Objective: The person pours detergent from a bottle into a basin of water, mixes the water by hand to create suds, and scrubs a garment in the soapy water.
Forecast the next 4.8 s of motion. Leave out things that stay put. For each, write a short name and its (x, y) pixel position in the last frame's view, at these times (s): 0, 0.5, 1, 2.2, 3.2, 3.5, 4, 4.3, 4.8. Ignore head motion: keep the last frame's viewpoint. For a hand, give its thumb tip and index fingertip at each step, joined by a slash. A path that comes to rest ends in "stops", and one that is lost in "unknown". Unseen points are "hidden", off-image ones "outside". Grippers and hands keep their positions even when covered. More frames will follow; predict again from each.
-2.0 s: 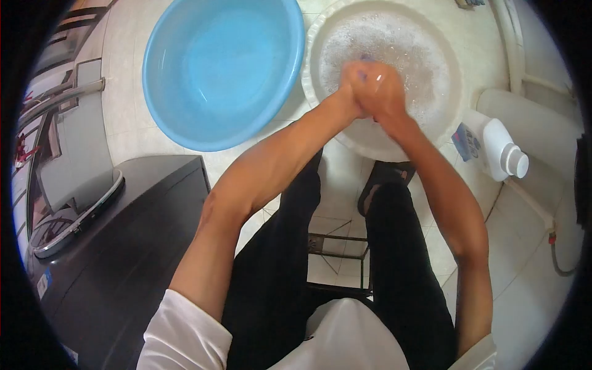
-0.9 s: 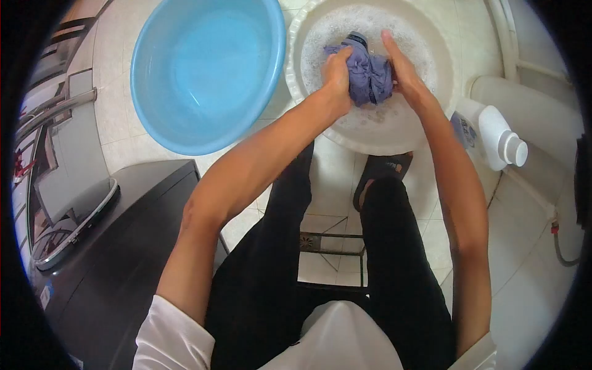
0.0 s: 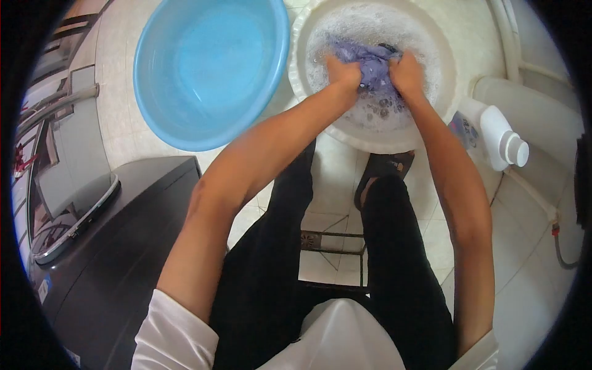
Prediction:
purple underwear: (372, 67) (367, 65) (370, 90) (382, 80) (373, 63) (376, 62) (378, 68) (392, 61) (366, 57)
left hand: (356, 57)/(351, 56) (357, 52)/(386, 55) (365, 50)/(387, 54) (376, 53)/(393, 62) (376, 69)/(367, 44) (362, 81)/(362, 73) (367, 57)/(364, 51) (379, 37)/(367, 35) (364, 29)/(391, 39)
right hand: (391, 60)/(401, 56) (345, 48)/(361, 51) (352, 43)/(360, 48) (386, 30)/(389, 39) (385, 76)/(379, 54) (372, 76)/(366, 59) (389, 67)/(392, 57) (407, 46)/(414, 49) (368, 26)/(371, 38)

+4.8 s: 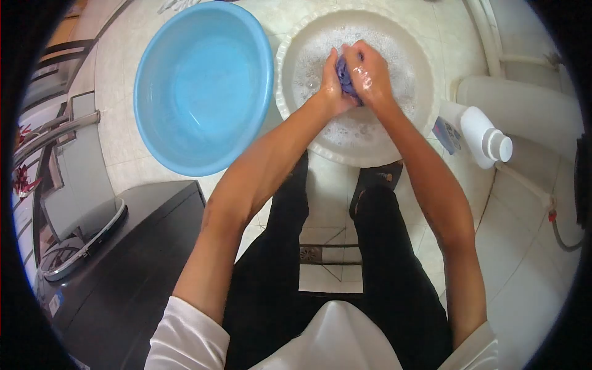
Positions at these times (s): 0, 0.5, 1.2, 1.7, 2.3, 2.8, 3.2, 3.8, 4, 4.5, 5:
purple underwear: (346, 77) (356, 81) (351, 104) (349, 94) (346, 87) (349, 90) (348, 87) (364, 78) (359, 62) (358, 81) (353, 84)
left hand: (341, 50)/(368, 56) (346, 58)/(364, 61) (348, 67)/(361, 70) (345, 67)/(360, 71) (337, 69)/(350, 73) (334, 64)/(356, 70) (343, 75)/(342, 76) (336, 57)/(324, 56) (324, 39)/(317, 48) (325, 59)/(326, 42) (315, 96)/(335, 83)
right hand: (344, 48)/(349, 58) (359, 50)/(361, 59) (352, 65)/(357, 75) (349, 59)/(356, 72) (334, 71)/(343, 85) (362, 53)/(364, 67) (358, 81)/(364, 76) (400, 83)/(401, 71) (403, 59)/(403, 66) (381, 63)/(384, 62) (384, 77)/(388, 76)

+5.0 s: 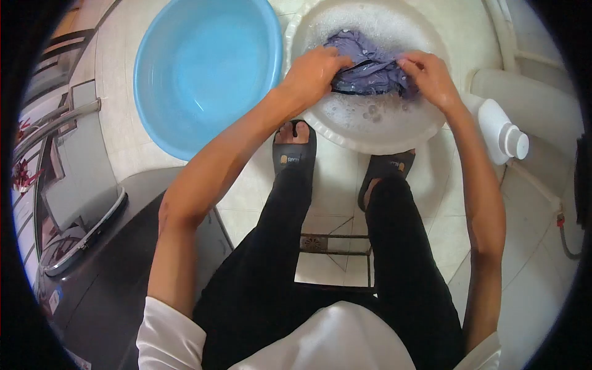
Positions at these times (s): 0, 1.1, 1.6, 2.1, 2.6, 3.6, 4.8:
purple underwear: (368, 67) (372, 60) (369, 55) (363, 47) (363, 77) (362, 93) (384, 73)
left hand: (327, 77)/(349, 65) (326, 57)/(330, 40) (346, 43)/(357, 32) (337, 21)/(327, 27) (348, 56)/(345, 58) (348, 41)/(372, 49) (340, 48)/(370, 49)
right hand: (401, 61)/(404, 61) (417, 63)/(410, 57) (389, 76)/(387, 43) (395, 49)/(396, 44) (382, 56)/(391, 52) (344, 32)/(351, 47) (324, 49)/(338, 63)

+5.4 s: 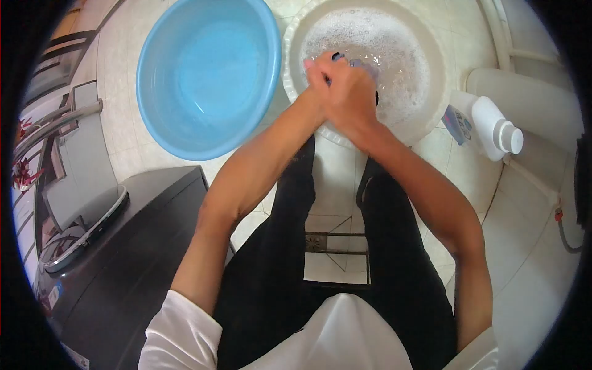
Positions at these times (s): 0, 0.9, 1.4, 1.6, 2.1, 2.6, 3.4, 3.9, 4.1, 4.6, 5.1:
purple underwear: (364, 68) (356, 83) (359, 79) (362, 64) (364, 65) (366, 66) (366, 63) (364, 75) (365, 64) (354, 57) (352, 64)
left hand: (334, 43)/(361, 47) (345, 52)/(371, 57) (356, 48)/(371, 54) (344, 23)/(354, 33) (325, 77)/(325, 62) (365, 74)/(363, 50) (357, 71)/(360, 45) (344, 64)/(333, 49) (344, 44)/(350, 51) (343, 41)/(377, 53) (328, 44)/(347, 52)
right hand: (310, 64)/(325, 78) (351, 38)/(359, 51) (359, 39)/(364, 51) (389, 29)/(392, 40) (395, 57)/(404, 64) (373, 81)/(377, 58) (382, 66)/(377, 50) (383, 56)/(389, 61) (388, 31)/(385, 36) (322, 68)/(336, 72) (315, 77)/(327, 82)

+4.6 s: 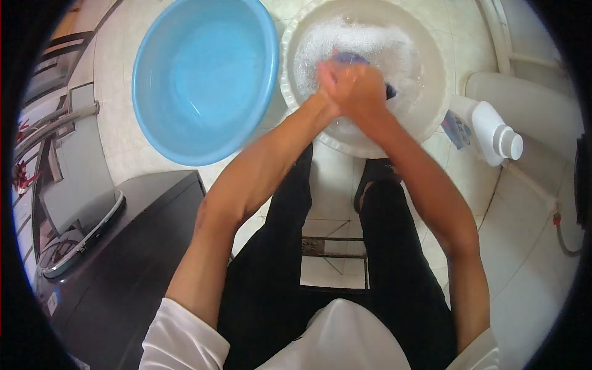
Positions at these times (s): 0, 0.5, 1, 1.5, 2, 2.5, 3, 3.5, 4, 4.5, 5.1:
purple underwear: (352, 61) (351, 69) (342, 67) (358, 85) (360, 94) (364, 81) (364, 86) (354, 72) (344, 64) (338, 78) (348, 79)
left hand: (342, 44)/(377, 58) (326, 48)/(346, 56) (350, 68)/(358, 67) (347, 48)/(373, 50) (353, 52)/(377, 57) (341, 71)/(336, 64) (346, 68)/(354, 77) (341, 56)/(367, 61) (336, 50)/(357, 50) (347, 55)/(357, 55) (338, 56)/(354, 53)
right hand: (320, 73)/(334, 77) (313, 83)/(325, 87) (325, 61)/(336, 72) (350, 29)/(354, 40) (344, 38)/(355, 51) (386, 61)/(400, 63) (376, 51)/(391, 44) (323, 87)/(331, 91) (327, 60)/(335, 69) (331, 46)/(338, 55) (342, 41)/(347, 48)

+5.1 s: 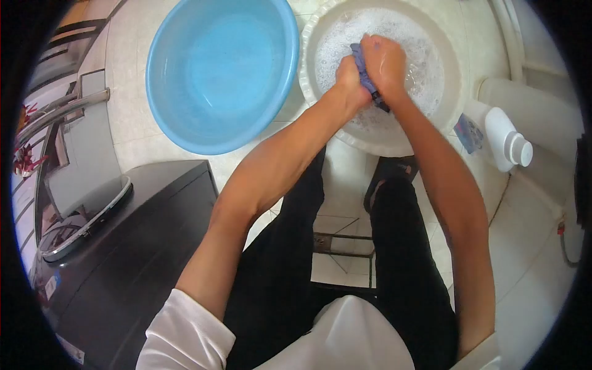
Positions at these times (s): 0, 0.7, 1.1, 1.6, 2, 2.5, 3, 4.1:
purple underwear: (365, 77) (378, 81) (379, 82) (365, 85) (376, 93) (376, 105) (360, 78) (367, 71)
left hand: (357, 54)/(372, 52) (358, 54)/(366, 63) (363, 71)/(348, 75) (356, 52)/(383, 58) (365, 58)/(390, 66) (361, 52)/(387, 56) (366, 50)/(385, 62) (358, 58)/(368, 64)
right hand: (362, 39)/(366, 47) (403, 44)/(406, 56) (387, 62)/(394, 56) (353, 59)/(361, 63) (366, 34)/(372, 42) (359, 48)/(363, 55) (340, 69)/(349, 77) (338, 78)/(344, 80)

